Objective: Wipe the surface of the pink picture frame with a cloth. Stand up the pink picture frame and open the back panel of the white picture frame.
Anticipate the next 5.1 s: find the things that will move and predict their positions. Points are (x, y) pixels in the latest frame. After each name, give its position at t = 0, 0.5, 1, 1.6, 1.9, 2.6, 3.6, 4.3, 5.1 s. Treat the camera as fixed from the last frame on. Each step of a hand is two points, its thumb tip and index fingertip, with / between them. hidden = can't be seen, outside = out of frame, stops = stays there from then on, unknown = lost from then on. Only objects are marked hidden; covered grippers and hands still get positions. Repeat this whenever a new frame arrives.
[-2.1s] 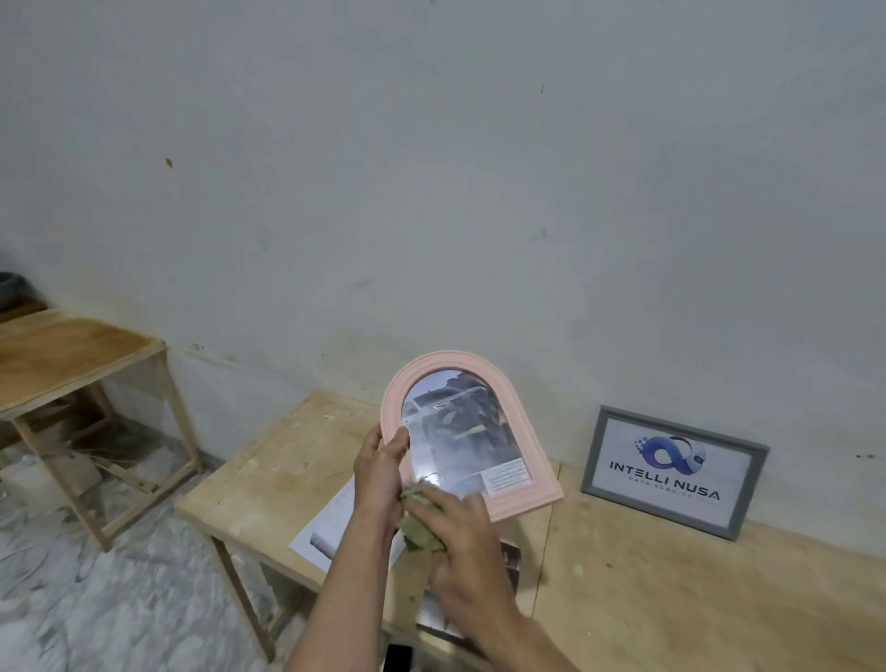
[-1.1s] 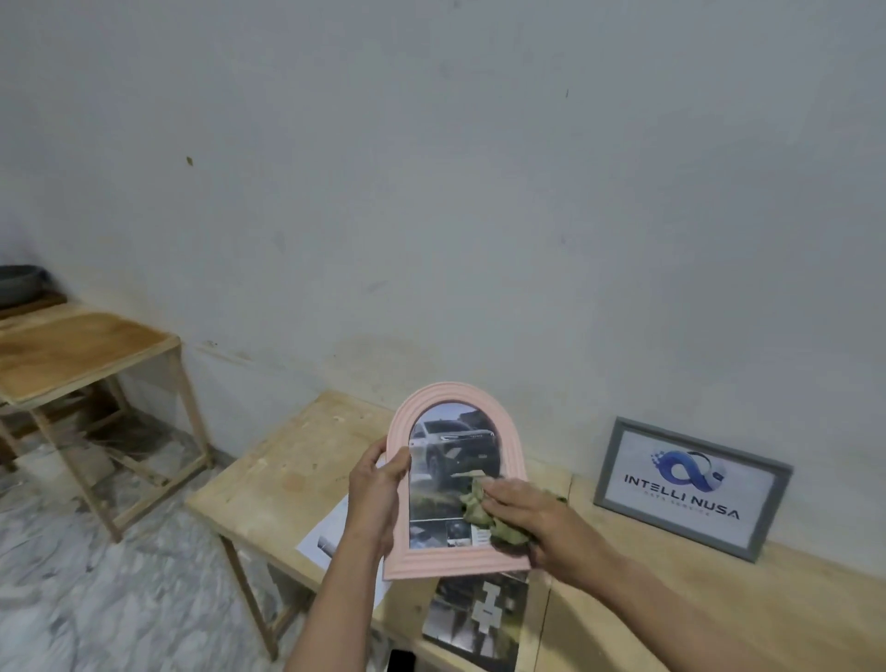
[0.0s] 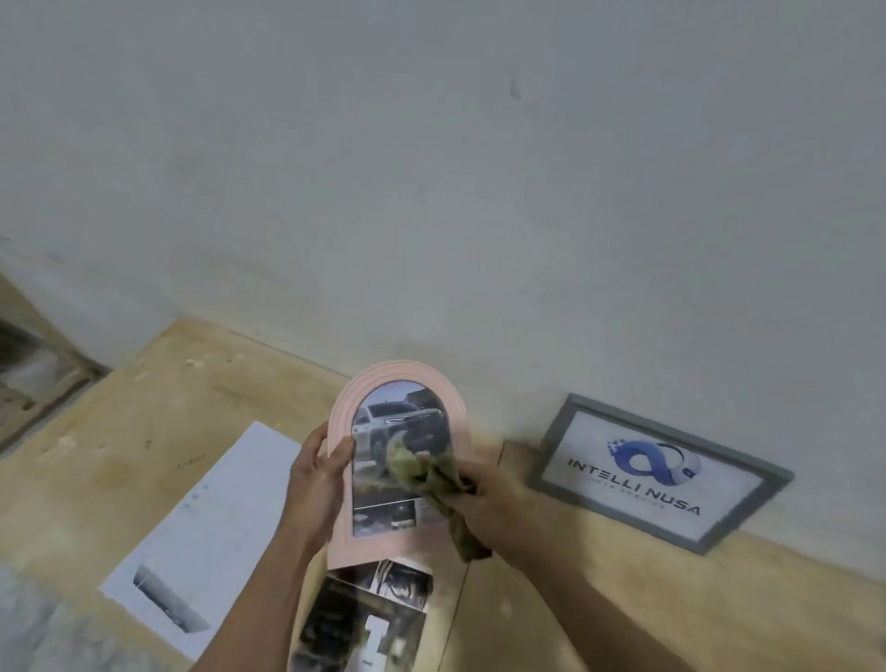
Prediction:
pink arched picture frame: (399, 464) (379, 450) (400, 457) (678, 629) (866, 661) (864, 557) stops
green cloth: (433, 485) (458, 429) (458, 433) stops
left hand: (355, 443)/(352, 426) (337, 426)/(332, 417) (346, 439)/(347, 421) (589, 565)/(599, 550) (778, 589)/(775, 569) (812, 531)/(805, 521) outside outside outside
right hand: (440, 490)/(418, 481) (450, 443)/(441, 424) (474, 440)/(460, 450) outside outside outside outside outside outside

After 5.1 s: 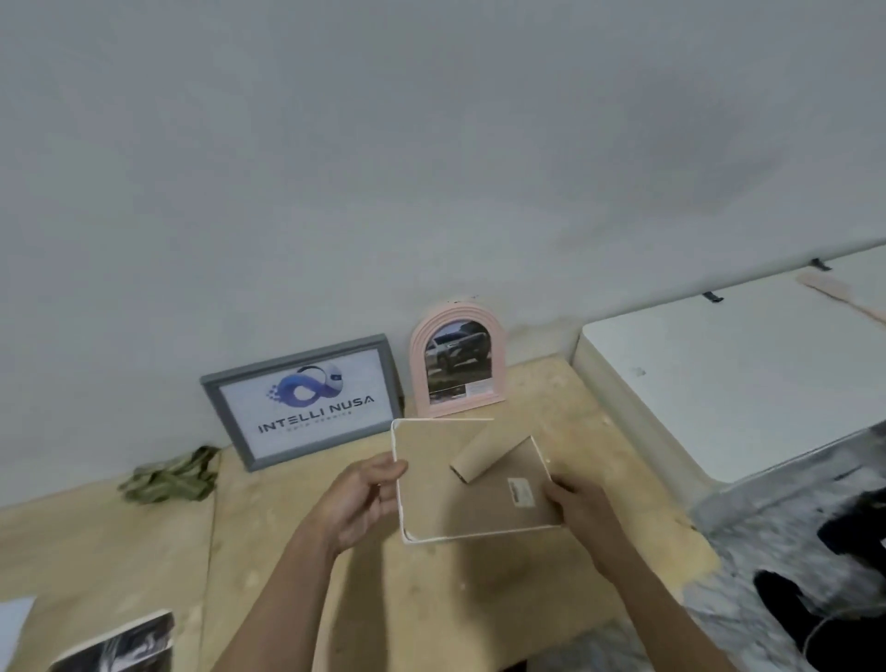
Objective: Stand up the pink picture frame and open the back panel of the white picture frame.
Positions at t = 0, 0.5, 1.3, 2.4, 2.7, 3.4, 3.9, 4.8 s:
white picture frame: (473, 479) (414, 604) stops
brown back panel with stand: (473, 479) (407, 601) (402, 598) (404, 601) (404, 596) (397, 591) (564, 553) (591, 534)
paper with white and orange patches: hidden hidden hidden hidden hidden (418, 611) (418, 611) (419, 577)
left hand: (407, 469)/(422, 457) (339, 618)/(348, 608) (337, 559)/(334, 564) (344, 578)/(344, 590) (343, 596)/(352, 590) (329, 594)/(335, 587) (472, 561)/(485, 555) (373, 595)/(367, 587)
right hand: (548, 484)/(534, 484) (474, 594)/(462, 581) (446, 646)/(473, 562) (439, 643)/(471, 567) (438, 638)/(472, 565) (473, 592)/(469, 572) (634, 553)/(630, 551) (484, 554)/(480, 549)

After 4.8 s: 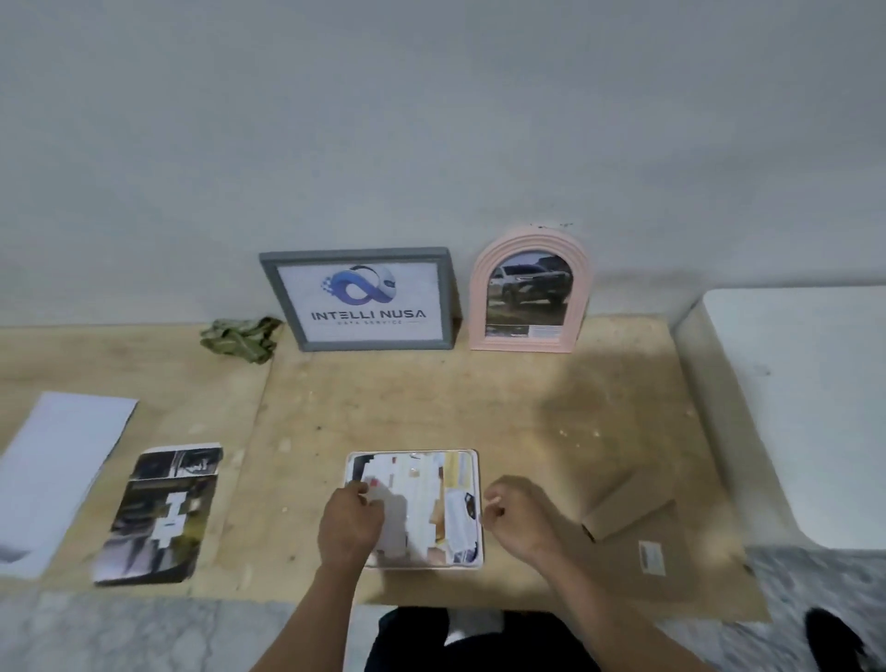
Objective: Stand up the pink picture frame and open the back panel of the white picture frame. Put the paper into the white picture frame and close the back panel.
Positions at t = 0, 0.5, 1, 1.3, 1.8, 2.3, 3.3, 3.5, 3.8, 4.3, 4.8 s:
paper with white and orange patches: (414, 509) (400, 507) (400, 510) (361, 496) (150, 485) (50, 490) (64, 480) stops
dark car brochure paper: (162, 514) (162, 514) (162, 514) (162, 514) (162, 514) (162, 514) (158, 531) (190, 510) (340, 493) (416, 517) (410, 511)
left hand: (373, 504)/(372, 493) (364, 493)/(362, 494) (356, 507)/(338, 506) (302, 501)/(309, 490) (80, 533)/(81, 536) outside (108, 602)/(63, 621) (131, 577)/(124, 582) (262, 520)/(265, 518) (347, 521)/(345, 512) (348, 498)/(340, 475)
right hand: (488, 510)/(486, 502) (455, 514)/(458, 509) (460, 512)/(462, 501) (425, 472)/(424, 485) (200, 447)/(201, 453) (67, 424)/(75, 428) (187, 479)/(198, 471) (217, 467)/(222, 466) (381, 481)/(376, 487) (464, 511)/(465, 514) (449, 493)/(467, 465)

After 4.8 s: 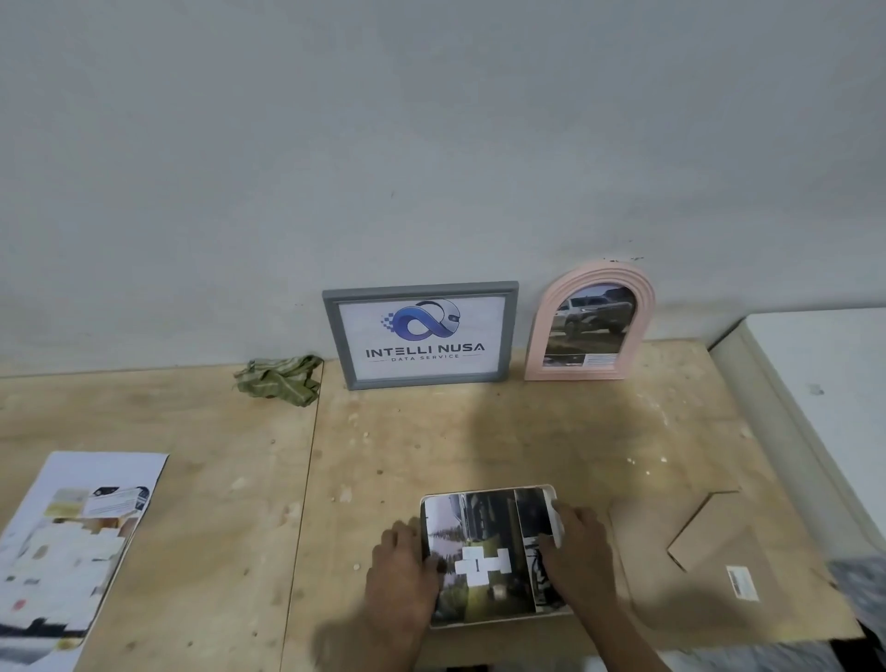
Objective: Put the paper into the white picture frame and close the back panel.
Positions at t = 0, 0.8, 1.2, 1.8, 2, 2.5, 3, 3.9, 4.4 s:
white picture frame: (493, 556) (493, 556) (493, 556) (493, 556) (493, 556) (493, 556) (499, 544) (485, 509) (464, 557)
brown back panel with stand: (696, 560) (696, 560) (700, 557) (693, 553) (631, 527) (501, 561) (497, 550) (476, 536) (450, 598)
left hand: (435, 549)/(419, 524) (473, 549)/(460, 508) (589, 554)/(589, 537) (607, 518)/(616, 527) (548, 511)/(568, 509) (429, 565)/(427, 571) (431, 566)/(429, 534) (398, 571)/(400, 486) (397, 487)/(399, 515)
right hand: (543, 535)/(553, 503) (555, 543)/(570, 504) (670, 558)/(685, 543) (771, 570)/(756, 575) (698, 558)/(697, 562) (563, 562)/(560, 568) (562, 559)/(552, 549) (555, 485)/(540, 473) (520, 498)/(503, 475)

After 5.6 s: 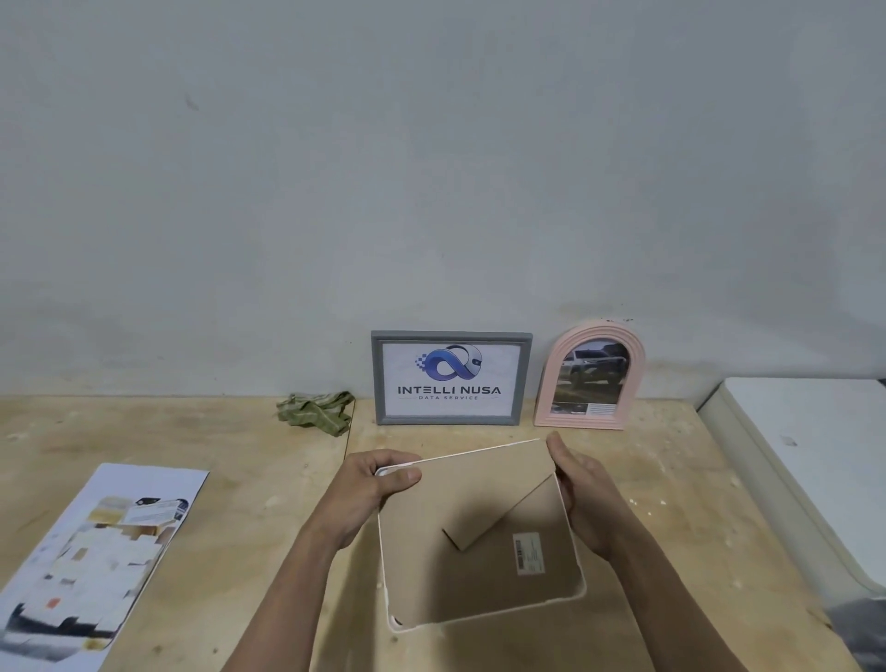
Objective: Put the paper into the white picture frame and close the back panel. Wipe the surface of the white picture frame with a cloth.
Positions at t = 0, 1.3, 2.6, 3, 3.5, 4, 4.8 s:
green cloth: (316, 412) (316, 412) (316, 412) (294, 406) (163, 374) (117, 504) outside
white picture frame: (479, 533) (469, 484) (227, 469) (220, 452) (181, 458) (121, 542) (101, 550)
dark car brochure paper: hidden (460, 479) (238, 475) (229, 464) (198, 462) (151, 531) (137, 532)
left hand: (418, 475)/(421, 465) (442, 525)/(447, 502) (165, 463)/(193, 460) (170, 447)/(189, 441) (109, 443)/(130, 436) (19, 525)/(54, 500) outside
right hand: (546, 435)/(519, 458) (544, 450)/(540, 428) (288, 407)/(294, 439) (310, 412)/(300, 398) (204, 379)/(177, 365) (181, 487)/(107, 480) (62, 460)/outside

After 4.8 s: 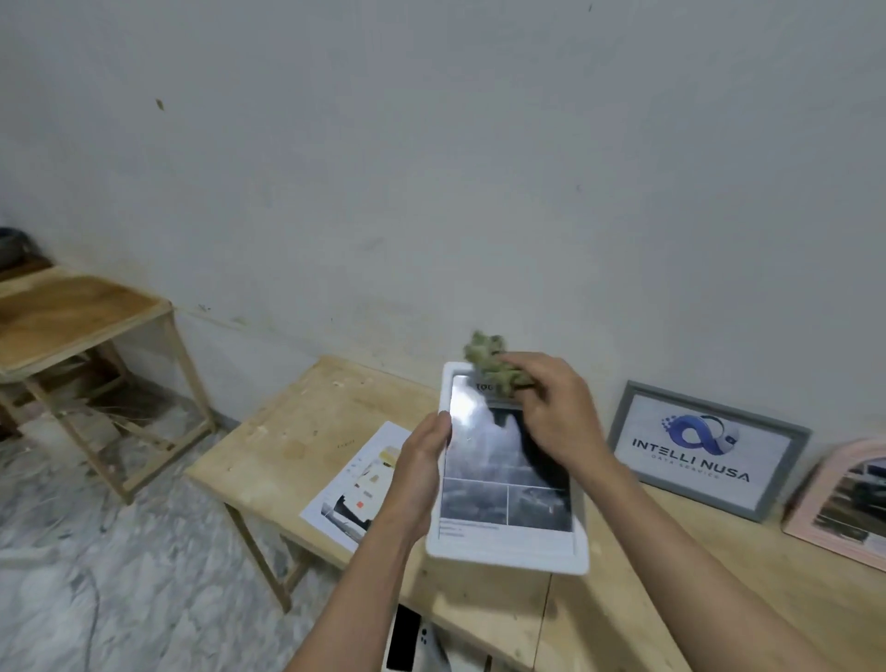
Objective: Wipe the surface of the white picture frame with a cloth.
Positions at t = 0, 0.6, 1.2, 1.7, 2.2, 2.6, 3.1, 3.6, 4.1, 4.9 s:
green cloth: (496, 366) (489, 375) (420, 446) (456, 329) (455, 322) (427, 463) (382, 460) (430, 322) (477, 454) (445, 429)
white picture frame: (508, 467) (490, 448) (475, 427) (499, 423) (460, 405) (422, 399) (418, 374) (479, 398) (434, 397) (459, 430)
dark car brochure paper: (508, 467) (486, 448) (475, 421) (493, 428) (460, 405) (422, 399) (418, 374) (470, 407) (434, 397) (456, 440)
left hand: (445, 412)/(457, 404) (428, 408)/(452, 418) (413, 388)/(435, 390) (434, 373)/(456, 377) (390, 353)/(421, 361) (358, 356)/(388, 360) (348, 340)/(377, 347) (410, 348)/(435, 360) (373, 352)/(399, 366) (405, 371)/(420, 399)
right hand: (529, 398)/(494, 364) (506, 377)/(499, 336) (446, 471)/(414, 438) (474, 363)/(451, 338) (500, 344)/(461, 315) (468, 478)/(432, 452) (418, 466)/(379, 454) (450, 345)/(427, 330) (505, 470)/(467, 466) (470, 404)/(441, 373)

